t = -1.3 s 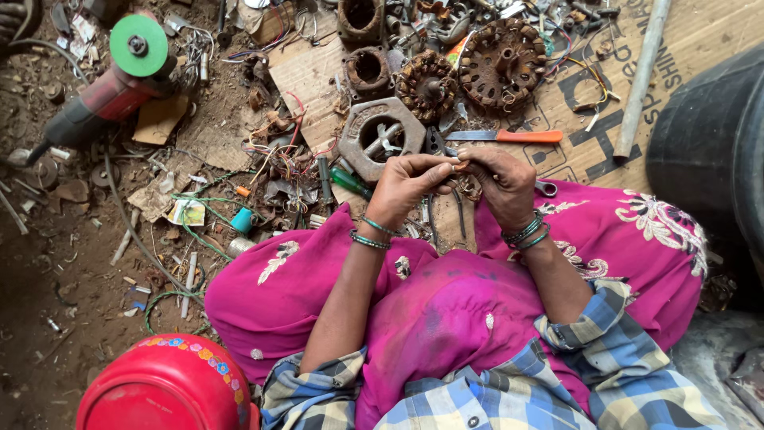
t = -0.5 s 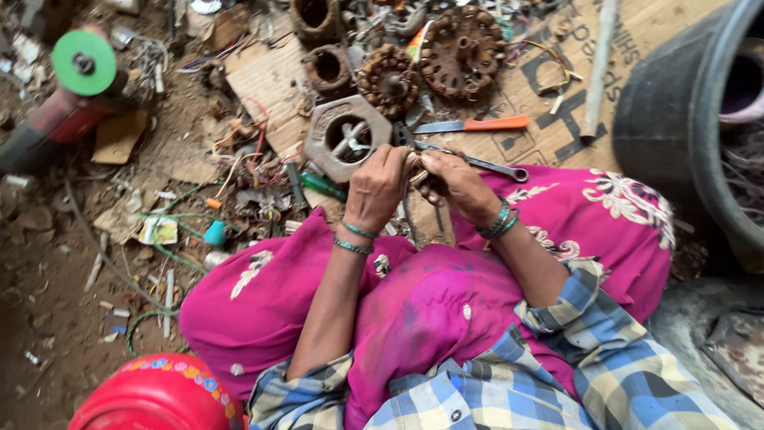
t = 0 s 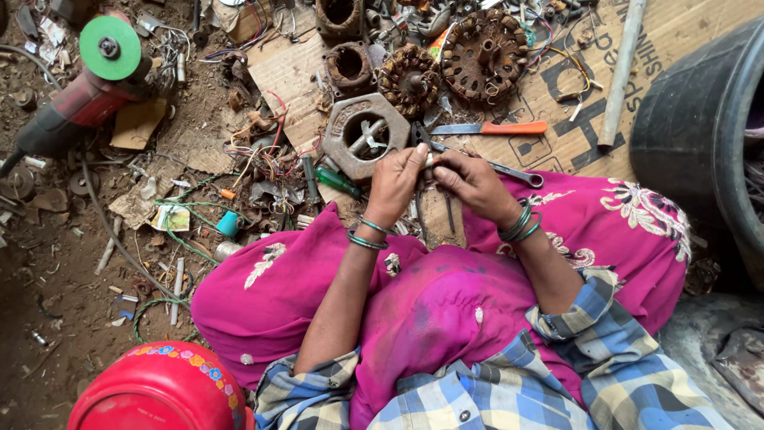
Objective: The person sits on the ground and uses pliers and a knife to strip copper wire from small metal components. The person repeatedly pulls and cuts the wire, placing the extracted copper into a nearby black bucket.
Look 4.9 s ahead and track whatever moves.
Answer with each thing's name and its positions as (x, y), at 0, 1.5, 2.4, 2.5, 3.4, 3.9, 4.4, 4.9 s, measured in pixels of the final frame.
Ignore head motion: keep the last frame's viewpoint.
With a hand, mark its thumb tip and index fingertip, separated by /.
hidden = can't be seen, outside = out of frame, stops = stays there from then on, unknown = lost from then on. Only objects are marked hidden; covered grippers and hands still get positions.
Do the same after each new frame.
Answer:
small copper coil with white sleeve: (430, 160) (433, 156) (478, 133) (468, 136) (431, 166) (438, 151) hidden hidden
left hand: (423, 145)/(428, 163) (418, 146)/(427, 166) (392, 146)/(388, 129) (427, 154)/(420, 134) (420, 154)/(427, 166) (426, 147)/(430, 146) (403, 144)/(396, 135) (434, 163)/(427, 158)
right hand: (438, 172)/(430, 167) (443, 158)/(442, 148) (484, 127)/(478, 128) (476, 133)/(468, 131) (439, 169)/(441, 157) (451, 153)/(453, 147) (669, 104)/(689, 86) (498, 138)/(502, 118)

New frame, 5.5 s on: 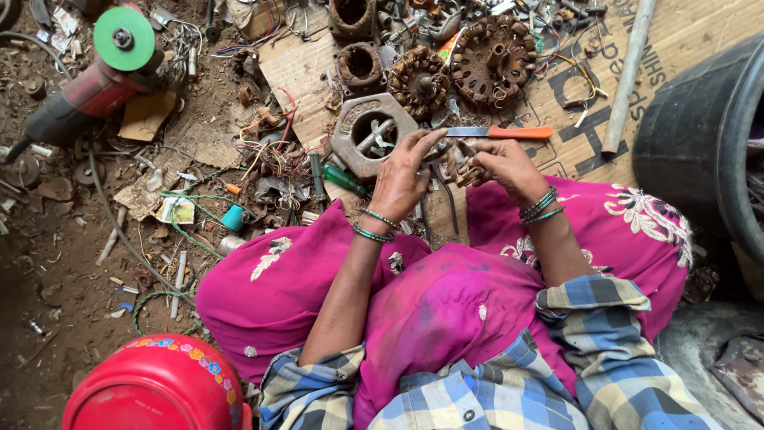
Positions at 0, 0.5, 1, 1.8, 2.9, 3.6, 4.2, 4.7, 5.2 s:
bundle of copper motor windings: (467, 166) (457, 169) (429, 180) (435, 181) (418, 187) (413, 199) (426, 214) (424, 209) (415, 222)
left hand: (426, 173)/(444, 129) (437, 152)/(440, 118) (423, 145)/(433, 132) (455, 180)/(443, 143) (437, 161)/(434, 140) (429, 153)/(432, 150) (448, 168)/(446, 156) (429, 164)/(421, 159) (458, 185)/(462, 179)
right hand: (473, 157)/(459, 155) (469, 162)/(454, 158) (452, 165)/(438, 153) (458, 159)/(451, 155) (458, 158)/(452, 151) (503, 121)/(492, 116) (467, 152)/(458, 149) (444, 173)/(442, 161) (465, 163)/(457, 156)

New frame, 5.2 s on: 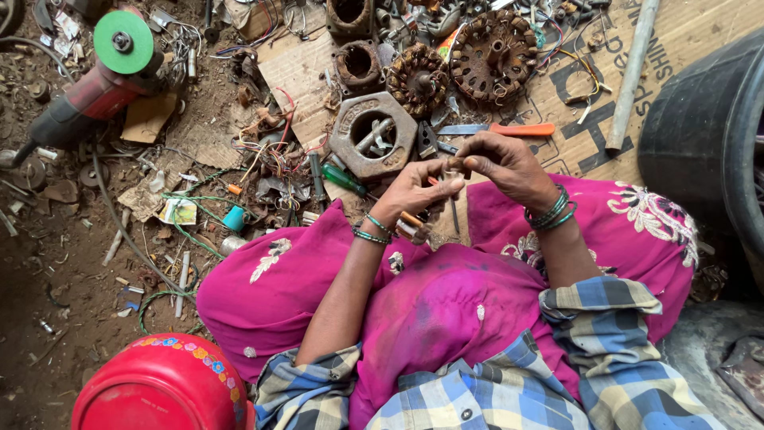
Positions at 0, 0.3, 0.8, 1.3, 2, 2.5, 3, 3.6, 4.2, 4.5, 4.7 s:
bundle of copper motor windings: (417, 220) (431, 219) (420, 221) (422, 225) (426, 212) (425, 204) (429, 188) (428, 153) (447, 163) stops
left hand: (460, 183)/(464, 177) (456, 165)/(449, 160) (450, 162)/(468, 168) (448, 168)/(450, 179) (416, 139)/(419, 125) (448, 160)/(456, 168) (415, 136)/(445, 138) (435, 156)/(429, 142) (441, 172)/(440, 131) (458, 180)/(460, 147) (451, 166)/(455, 151)
right hand: (467, 160)/(459, 154) (467, 150)/(459, 145) (485, 144)/(475, 137) (613, 97)/(599, 96) (438, 178)/(433, 177) (516, 109)/(509, 116) (439, 176)/(435, 149) (468, 145)/(455, 138) (468, 153)/(457, 139) (470, 151)/(465, 130) (469, 150)/(464, 133)

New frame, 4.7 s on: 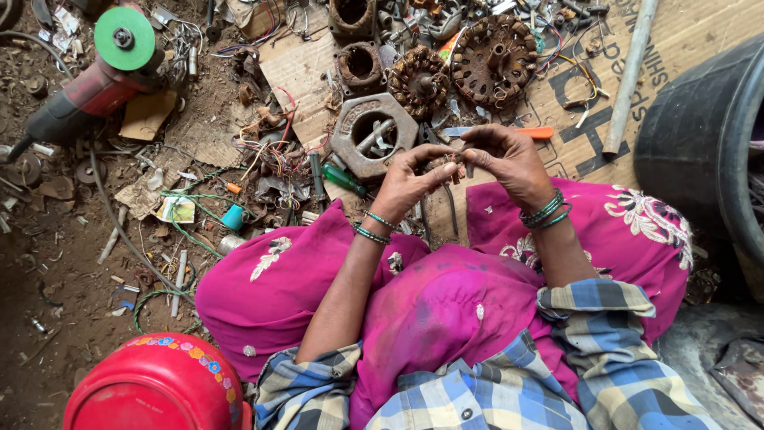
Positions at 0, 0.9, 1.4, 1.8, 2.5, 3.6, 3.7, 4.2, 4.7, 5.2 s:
bundle of copper motor windings: (451, 165) (439, 181) (450, 160) (460, 142) (451, 160) (427, 177) (428, 178) (448, 153) (442, 150) (443, 158)
left hand: (452, 167)/(456, 153) (433, 154)/(436, 149) (461, 170)/(453, 174) (452, 161)/(444, 138) (448, 160)/(444, 163) (399, 129)/(416, 113) (404, 131)/(419, 110) (440, 151)/(446, 139) (432, 147)/(441, 138) (428, 150)/(442, 144)
right hand: (471, 152)/(466, 135) (456, 174)/(452, 171) (552, 102)/(535, 103) (483, 137)/(476, 130) (467, 156)/(459, 146) (482, 154)/(471, 142) (449, 169)/(440, 157) (476, 141)/(470, 140) (450, 159)/(445, 158) (451, 163)/(438, 160)

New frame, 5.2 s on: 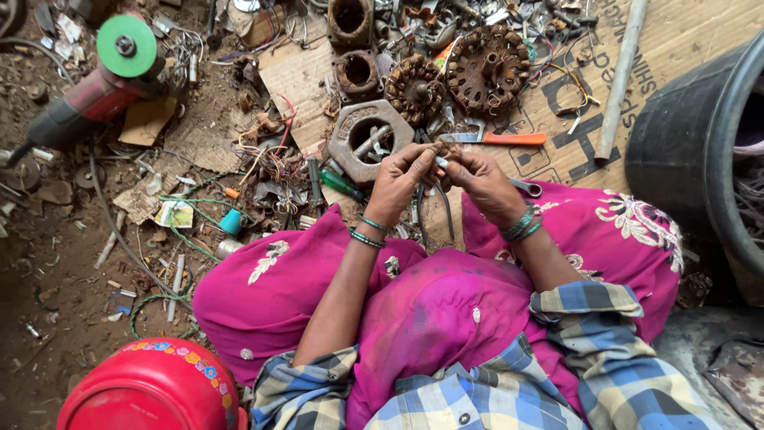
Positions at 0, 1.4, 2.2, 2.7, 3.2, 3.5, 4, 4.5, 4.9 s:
bundle of copper motor windings: (442, 160) (430, 157) (448, 175) (436, 171) (462, 166) (444, 151) (439, 157) stops
left hand: (426, 152)/(440, 146) (417, 141)/(428, 140) (442, 168)/(450, 163) (427, 155)/(437, 156) (445, 169)/(458, 165) (426, 151)/(437, 141) (421, 144)/(435, 145) (422, 144)/(430, 146) (421, 143)/(431, 152)
right hand: (450, 165)/(437, 162) (468, 185)/(459, 177) (515, 162)/(505, 170) (466, 187)/(463, 175) (486, 146)/(489, 136) (480, 149)/(481, 139) (465, 161)/(470, 152) (449, 191)/(446, 177) (506, 153)/(501, 154)

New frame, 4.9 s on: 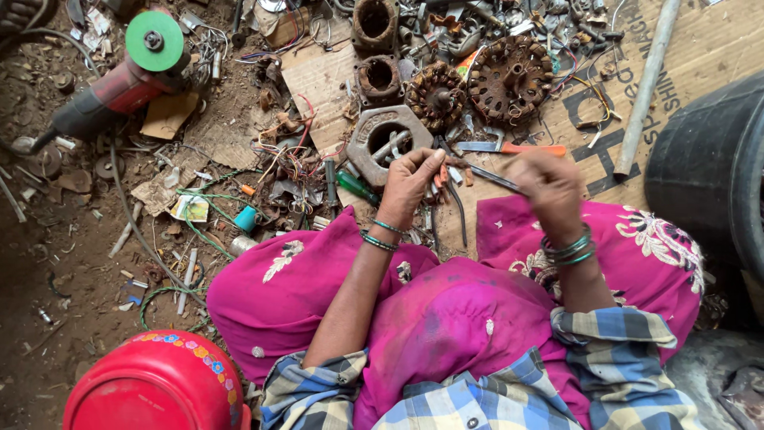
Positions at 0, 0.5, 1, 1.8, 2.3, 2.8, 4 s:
bundle of copper motor windings: (451, 172) (453, 167) (466, 166) (449, 175) (459, 184) (485, 185) (446, 148)
left hand: (438, 153)/(447, 162) (442, 158)/(449, 156) (459, 178)/(463, 161) (439, 154)/(456, 147) (454, 170)/(465, 146) (472, 186)/(479, 173) (438, 154)/(436, 146)
right hand: (522, 167)/(517, 168) (494, 161)/(499, 149) (492, 166)/(484, 159) outside/(743, 92) (472, 186)/(461, 159) (504, 153)/(505, 151) (480, 171)/(489, 167)

